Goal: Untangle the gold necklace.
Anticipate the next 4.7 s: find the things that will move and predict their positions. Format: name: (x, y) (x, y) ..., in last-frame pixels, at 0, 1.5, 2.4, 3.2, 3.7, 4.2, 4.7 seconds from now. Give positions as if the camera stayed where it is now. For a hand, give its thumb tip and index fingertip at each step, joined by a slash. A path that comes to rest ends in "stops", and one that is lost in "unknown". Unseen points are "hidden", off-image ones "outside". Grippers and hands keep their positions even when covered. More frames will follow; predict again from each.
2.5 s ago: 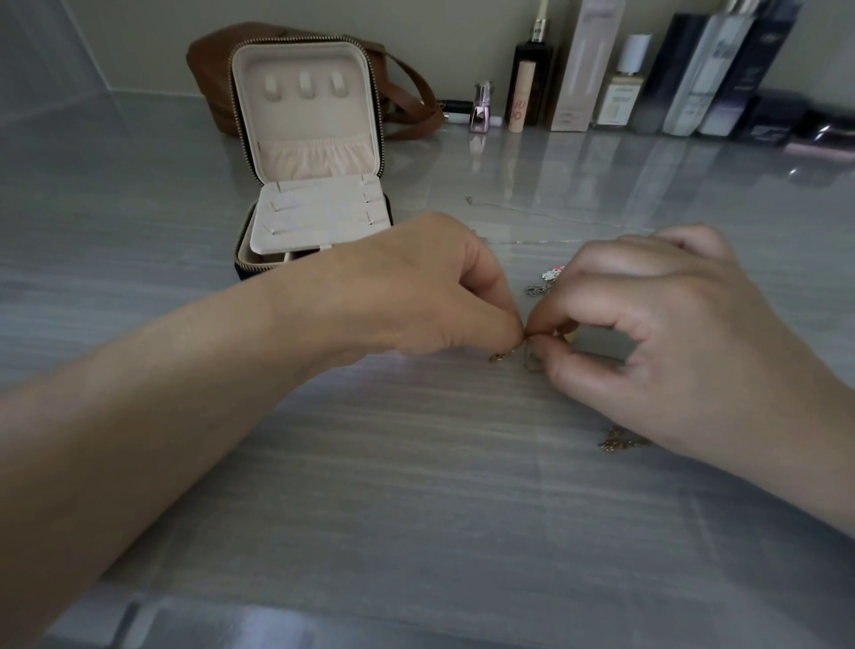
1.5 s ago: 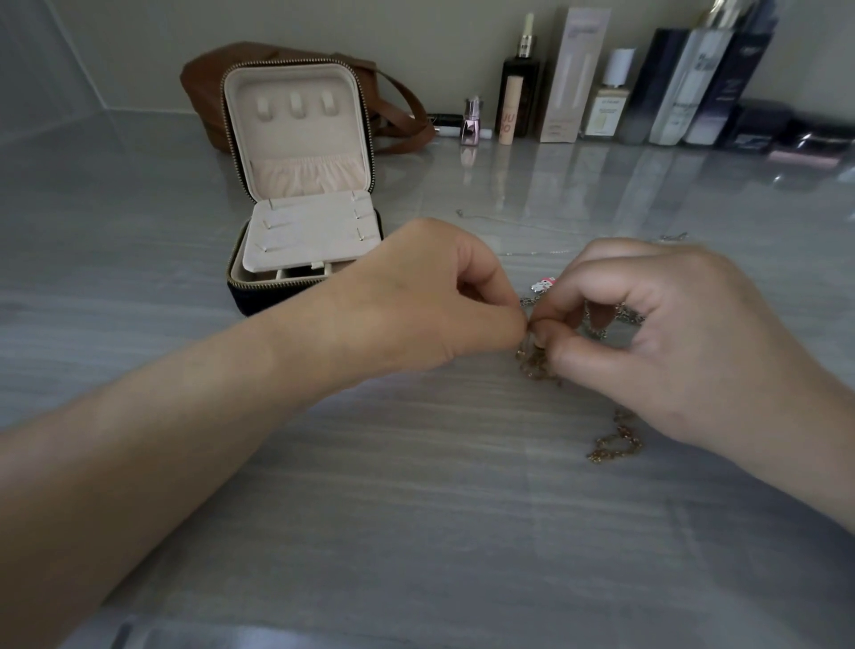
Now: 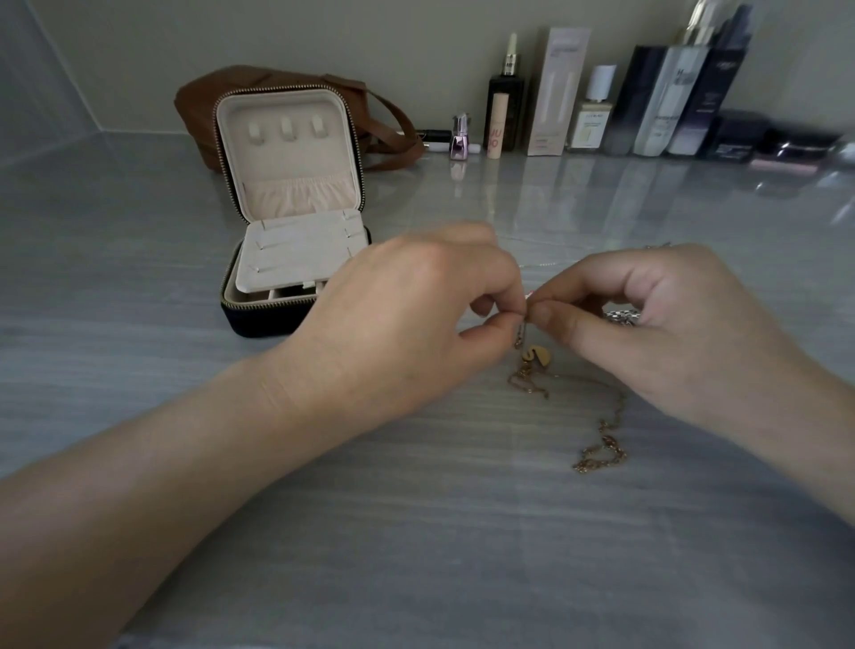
left hand: (509, 311)/(514, 318) (528, 308)/(528, 320) (534, 303)/(532, 312) (529, 309)/(532, 311) (527, 311)/(533, 310) (545, 309)/(556, 297) (529, 282)/(534, 285)
right hand: (520, 312)/(512, 323) (533, 294)/(525, 300) (536, 302)/(528, 301) (529, 305)/(517, 317) (538, 315)/(530, 323) (538, 311)/(526, 316) (514, 349)/(498, 327)

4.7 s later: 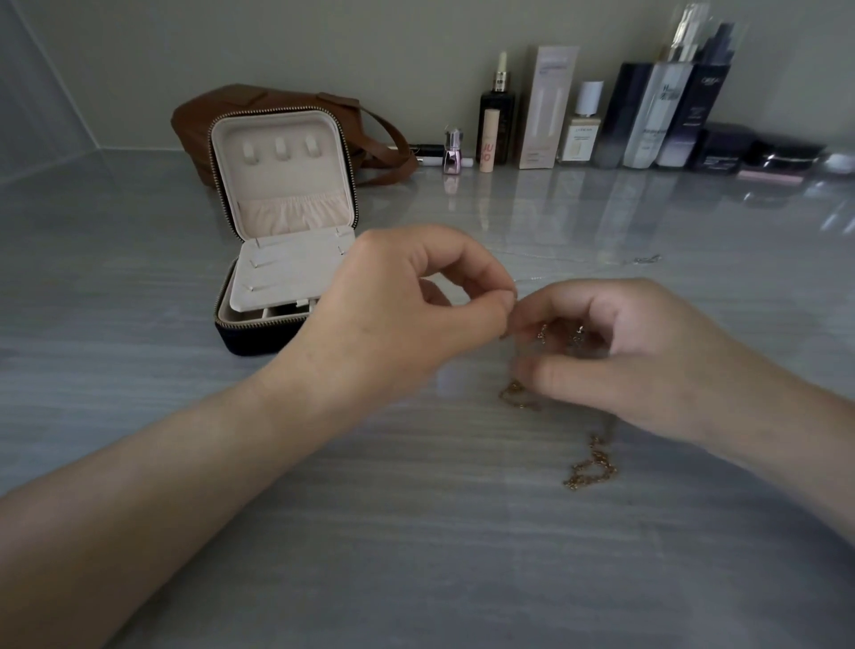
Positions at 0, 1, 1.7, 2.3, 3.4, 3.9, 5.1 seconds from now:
gold necklace with swan pendant: (518, 389) (531, 377) stops
left hand: (519, 300)/(523, 304) (492, 351)/(493, 344) (483, 332)/(481, 353) (489, 351)/(484, 347) (502, 350)/(498, 356) (485, 363)/(490, 365) (501, 343)/(480, 339)
right hand: (504, 366)/(489, 344) (523, 312)/(526, 319) (513, 340)/(512, 345) (517, 326)/(511, 330) (508, 355)/(502, 357) (520, 329)/(514, 336) (512, 358)/(500, 347)

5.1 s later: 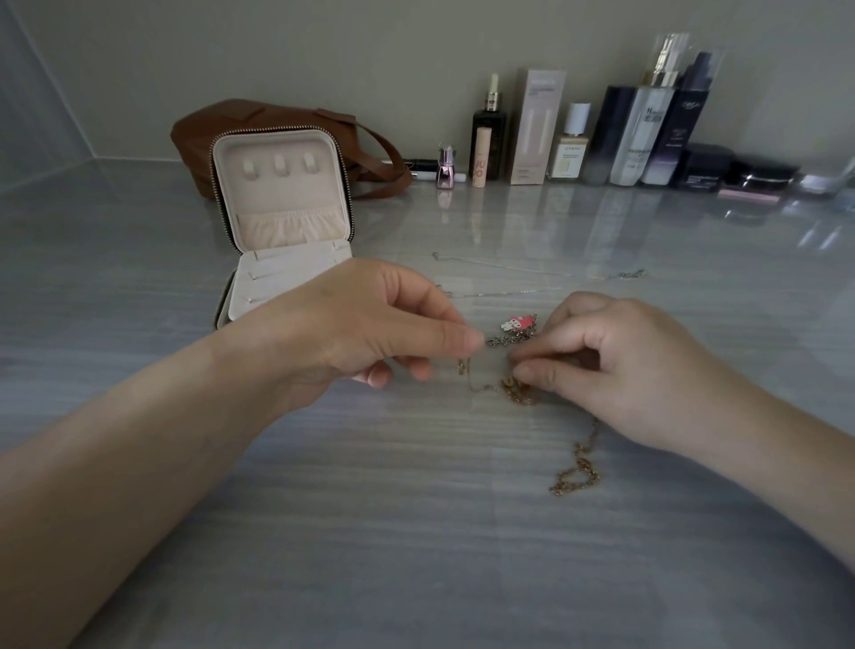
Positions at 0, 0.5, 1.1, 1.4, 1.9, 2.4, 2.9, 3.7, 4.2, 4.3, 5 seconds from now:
gold necklace with swan pendant: (517, 391) (528, 383) (526, 370) (523, 363) (522, 369) (531, 365) (526, 375) (518, 361) (516, 300) (489, 300) (504, 312)
left hand: (490, 355)/(470, 351) (469, 362)/(457, 352) (534, 308)/(525, 316) (532, 288)/(527, 303) (512, 312)/(512, 308) (511, 306)/(483, 293) (506, 326)/(492, 314) (477, 213)/(456, 241) (463, 176)/(451, 206) (460, 184)/(455, 212) (494, 131)/(507, 159)
right hand: (501, 369)/(489, 358) (535, 315)/(530, 314) (525, 297)/(505, 273) (538, 312)/(519, 296) (520, 325)/(535, 308) (556, 316)/(550, 314) (552, 304)/(587, 297) (610, 242)/(643, 284) (646, 139)/(692, 190) (653, 132)/(699, 182) (675, 38)/(641, 103)

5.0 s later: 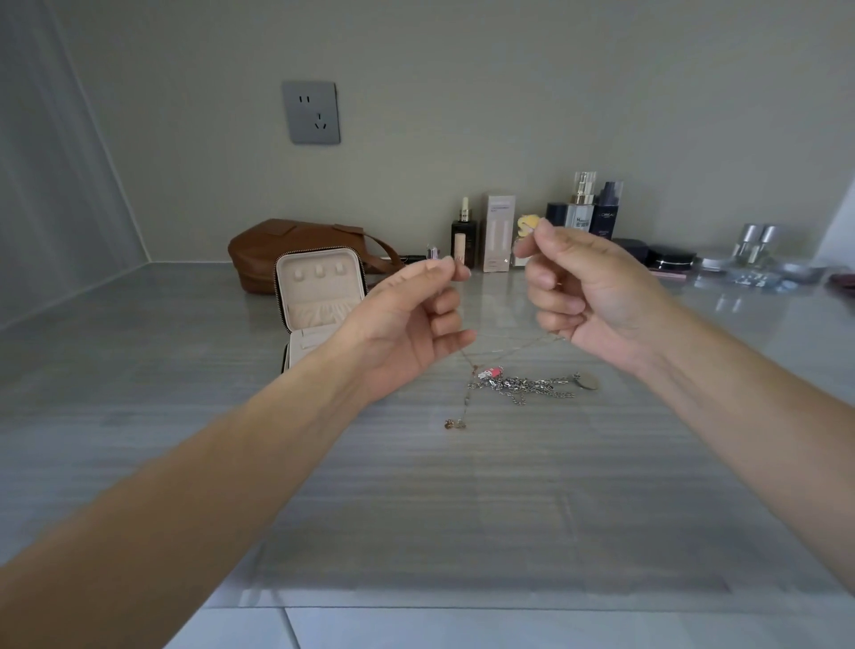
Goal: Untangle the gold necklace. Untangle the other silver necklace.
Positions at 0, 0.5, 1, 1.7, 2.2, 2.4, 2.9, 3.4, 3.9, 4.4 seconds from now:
gold necklace with swan pendant: (470, 356) (515, 244) (559, 257) (583, 256) (594, 402) (559, 427) (562, 419) stops
silver necklace with round pendant: (545, 385) (545, 385) (545, 385) (545, 385) (545, 385) (545, 385) (537, 387) (539, 365) (559, 325) (564, 314)
left hand: (458, 263)/(465, 276) (450, 272)/(456, 287) (450, 295)/(452, 311) (440, 337)/(439, 352) (430, 403)/(424, 405) (433, 412)/(426, 411) (459, 418)/(439, 410) (552, 327)/(565, 334) (533, 317)/(529, 320) (487, 277)/(476, 297)
right hand: (536, 225)/(524, 253) (562, 212)/(547, 248) (580, 242)/(563, 272) (603, 239)/(592, 270) (601, 395)/(625, 415) (624, 407)/(629, 429) (568, 385)/(573, 369) (552, 337)/(562, 328) (591, 285)/(596, 279) (641, 258)/(646, 257)

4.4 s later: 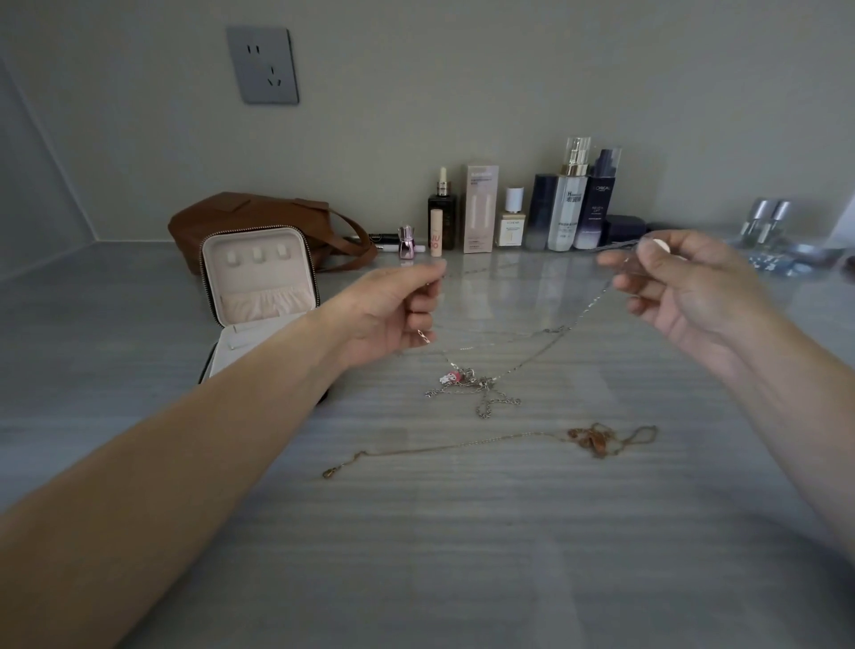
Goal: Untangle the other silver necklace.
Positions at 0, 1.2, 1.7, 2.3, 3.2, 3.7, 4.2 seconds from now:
silver necklace with round pendant: (541, 308) (544, 251) (544, 246) (543, 250) (546, 236) (559, 186) (545, 189)
silver necklace with pink charm: (465, 387) (452, 365) (455, 354) (458, 364) (464, 373) (444, 360) (442, 359)
left hand: (451, 263)/(435, 287) (449, 341)/(448, 322) (459, 298)/(449, 313) (459, 319)/(448, 322) (494, 342)/(459, 291) (468, 305)/(467, 293) (455, 292)/(453, 300)
right hand: (634, 241)/(640, 240) (660, 135)/(665, 133) (670, 128)/(679, 118) (661, 133)/(668, 128) (647, 81)/(651, 68) (675, 35)/(682, 14) (651, 28)/(655, 7)

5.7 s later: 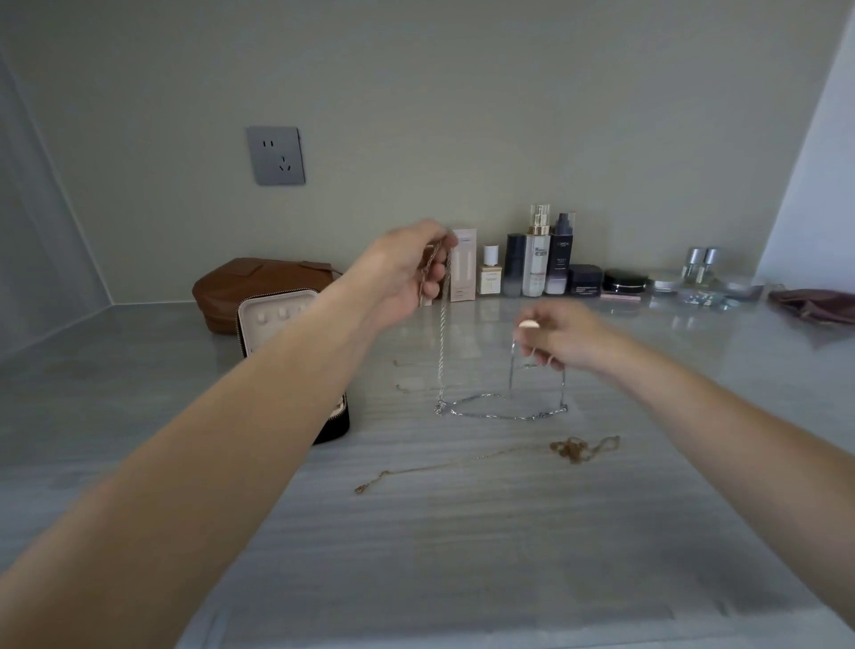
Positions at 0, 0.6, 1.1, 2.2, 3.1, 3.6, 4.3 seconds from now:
silver necklace with round pendant: (514, 401) (509, 405) (508, 406) (508, 406) (508, 406) (502, 409) (542, 305)
silver necklace with pink charm: (442, 328) (452, 294) (454, 293) (516, 273) (502, 358) (574, 350) (574, 350)
left hand: (443, 239)/(453, 246) (446, 174)/(476, 199) (441, 211)/(468, 236) (436, 292)/(432, 306) (414, 349)/(400, 353) (504, 394)/(512, 374) (469, 328)/(475, 342)
right hand: (518, 333)/(516, 335) (497, 366)/(495, 369) (480, 230)/(478, 235) (621, 237)/(623, 233) (590, 352)/(587, 353) (509, 409)/(519, 394) (607, 289)/(605, 282)

